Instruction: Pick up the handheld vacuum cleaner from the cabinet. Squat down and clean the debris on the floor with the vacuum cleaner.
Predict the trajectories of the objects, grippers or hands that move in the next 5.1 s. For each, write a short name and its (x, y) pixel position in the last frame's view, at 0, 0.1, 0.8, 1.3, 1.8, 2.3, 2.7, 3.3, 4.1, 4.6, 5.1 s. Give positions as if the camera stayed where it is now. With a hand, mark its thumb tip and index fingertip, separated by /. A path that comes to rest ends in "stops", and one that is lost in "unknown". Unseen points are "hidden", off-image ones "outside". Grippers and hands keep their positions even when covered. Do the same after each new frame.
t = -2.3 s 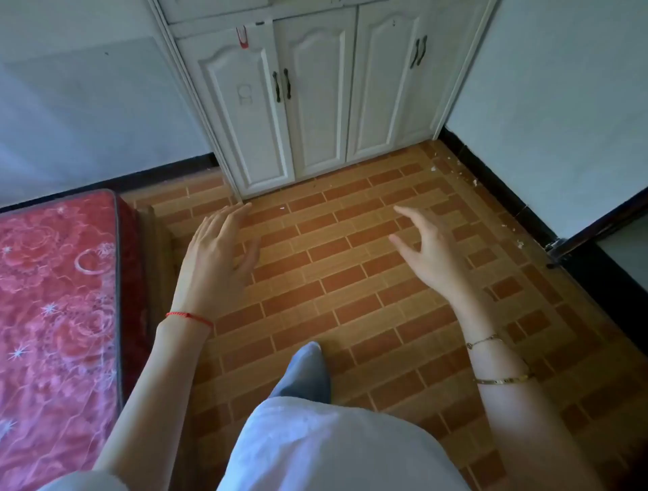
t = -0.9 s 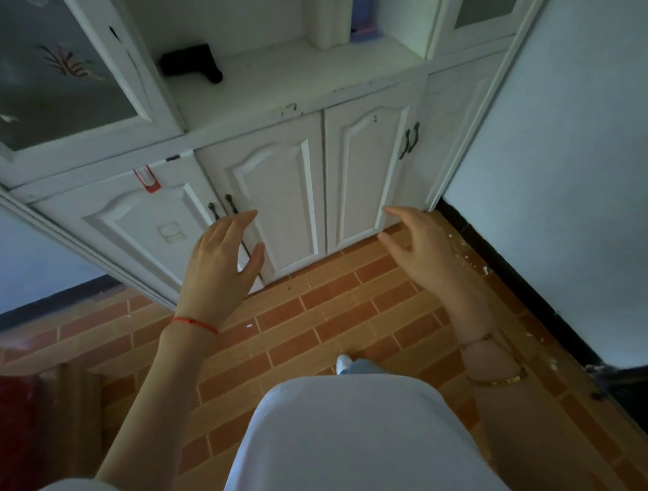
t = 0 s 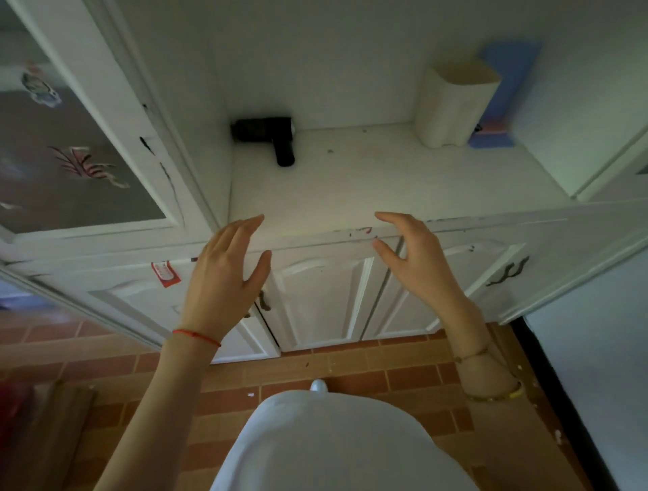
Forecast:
black handheld vacuum cleaner: (269, 133) (269, 133) (269, 133) (270, 130) (275, 133) (306, 151) (334, 163) (424, 219) outside outside outside
left hand: (266, 255)/(259, 221) (264, 234)/(258, 203) (257, 174)/(247, 145) (257, 167)/(247, 143) (258, 152)/(246, 139) (271, 138)/(276, 145) (295, 150)/(302, 156) (386, 189)/(394, 195) (621, 369)/(619, 382) outside outside
right hand: (374, 241)/(377, 214) (367, 221)/(369, 196) (319, 147)/(323, 133) (271, 136)/(289, 145) (284, 138)/(295, 152) (316, 163)/(323, 162) (345, 175)/(345, 178) (413, 232)/(410, 235) outside/(630, 443) outside outside

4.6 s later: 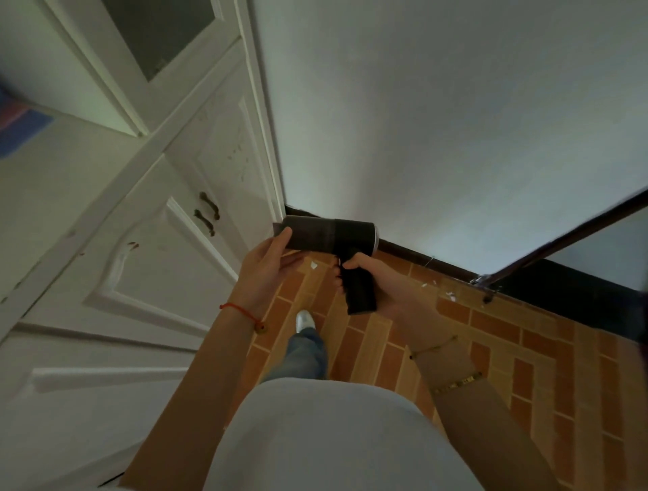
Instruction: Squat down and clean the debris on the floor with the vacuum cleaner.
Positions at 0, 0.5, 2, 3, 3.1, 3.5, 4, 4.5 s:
black handheld vacuum cleaner: (339, 239) (340, 128) (322, 228) (313, 240) (312, 241) (310, 236) (304, 236) (321, 239)
left hand: (290, 232)/(301, 234) (301, 143)/(310, 149) (306, 230)/(308, 231) (298, 260)/(294, 253) stops
right hand: (338, 269)/(332, 265) (337, 170)/(333, 174) (322, 232)/(320, 238) (311, 244)/(317, 244) (310, 245)/(316, 244) (308, 240)/(314, 236) (302, 240)/(307, 234) (319, 243)/(326, 237)

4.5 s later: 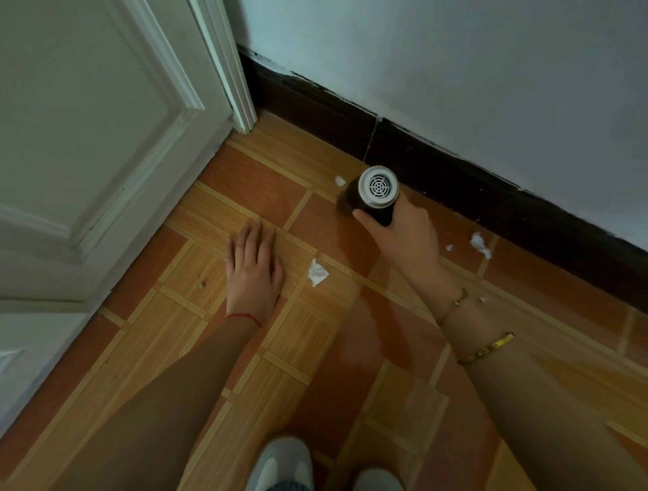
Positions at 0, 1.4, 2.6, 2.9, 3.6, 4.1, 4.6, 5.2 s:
black handheld vacuum cleaner: (369, 196) (362, 180) (367, 257) (373, 263) (425, 252) (425, 239) (443, 230) (417, 254)
left hand: (276, 255)/(268, 230) (276, 255)/(268, 232) (283, 267)/(271, 238) (295, 269)/(287, 240) (337, 269)/(333, 241) stops
right hand: (355, 211)/(380, 191) (349, 199)/(366, 182) (355, 277)/(370, 247) (359, 282)/(376, 252) (410, 267)/(435, 240) (408, 250)/(438, 227) (426, 242)/(454, 220) (405, 269)/(427, 241)

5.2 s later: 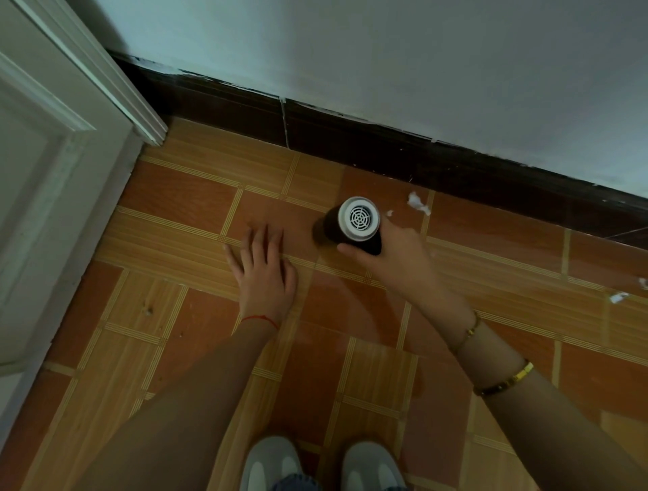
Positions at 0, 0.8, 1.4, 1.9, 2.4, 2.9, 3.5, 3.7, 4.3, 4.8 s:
black handheld vacuum cleaner: (351, 226) (401, 234) (389, 222) (361, 229) (381, 220) (370, 213) (342, 184) (361, 171) (314, 169) (351, 174)
right hand: (341, 244)/(360, 210) (386, 251)/(412, 212) (378, 238)/(403, 209) (351, 248)/(368, 207) (373, 235)/(384, 230) (361, 227)/(376, 209) (333, 195)/(347, 193) (347, 177)/(366, 170) (302, 180)/(320, 170) (334, 181)/(358, 169)

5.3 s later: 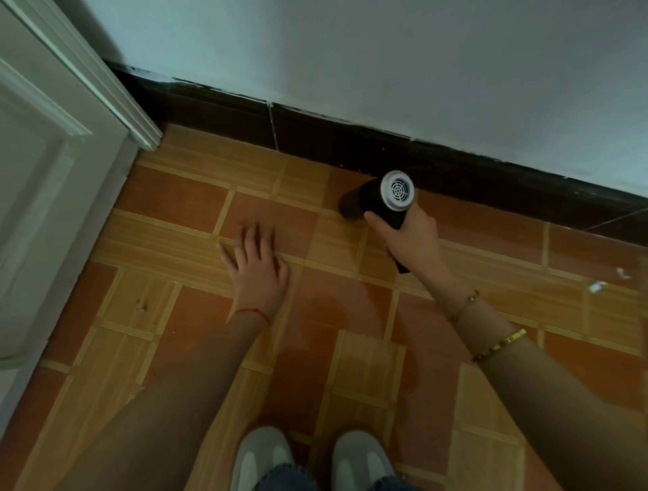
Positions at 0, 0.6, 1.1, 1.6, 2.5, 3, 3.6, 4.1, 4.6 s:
black handheld vacuum cleaner: (379, 200) (398, 223) (416, 203) (397, 183) (448, 192) (430, 198) (434, 203) (479, 220) (463, 249)
left hand: (278, 258)/(266, 234) (325, 251)/(322, 229) (337, 251)/(336, 225) (337, 252)/(336, 226) (337, 251)/(336, 226) (336, 252)/(335, 225) (338, 251)/(335, 227) (339, 253)/(332, 229) (371, 270)/(371, 243)
right hand: (366, 213)/(384, 198) (388, 237)/(405, 213) (404, 215)/(428, 195) (383, 194)/(414, 171) (432, 199)/(450, 196) (420, 208)/(437, 201) (424, 213)/(445, 200) (465, 230)/(488, 217) (450, 262)/(474, 240)

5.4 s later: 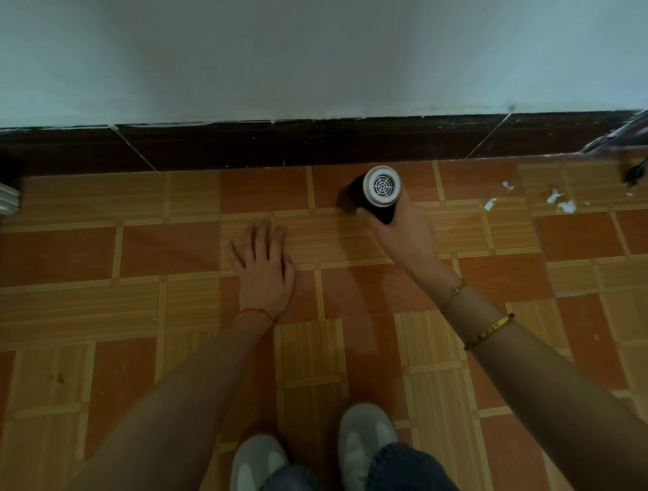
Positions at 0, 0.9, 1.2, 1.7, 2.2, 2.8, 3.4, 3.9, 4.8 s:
black handheld vacuum cleaner: (372, 193) (374, 175) (436, 169) (474, 163) (463, 167) (477, 205) (523, 207) (522, 199) (567, 192)
left hand: (287, 257)/(280, 229) (290, 254)/(278, 233) (345, 232)/(339, 209) (371, 226)/(368, 204) (373, 226)/(368, 203) (392, 226)/(389, 204) (420, 229)/(417, 204) (420, 230)/(416, 204) (431, 220)/(429, 200)
right hand: (360, 208)/(386, 179) (361, 193)/(383, 164) (422, 182)/(451, 163) (457, 175)/(486, 158) (448, 182)/(475, 160) (464, 218)/(488, 195) (507, 217)/(537, 203) (505, 211)/(530, 196) (547, 196)/(582, 191)

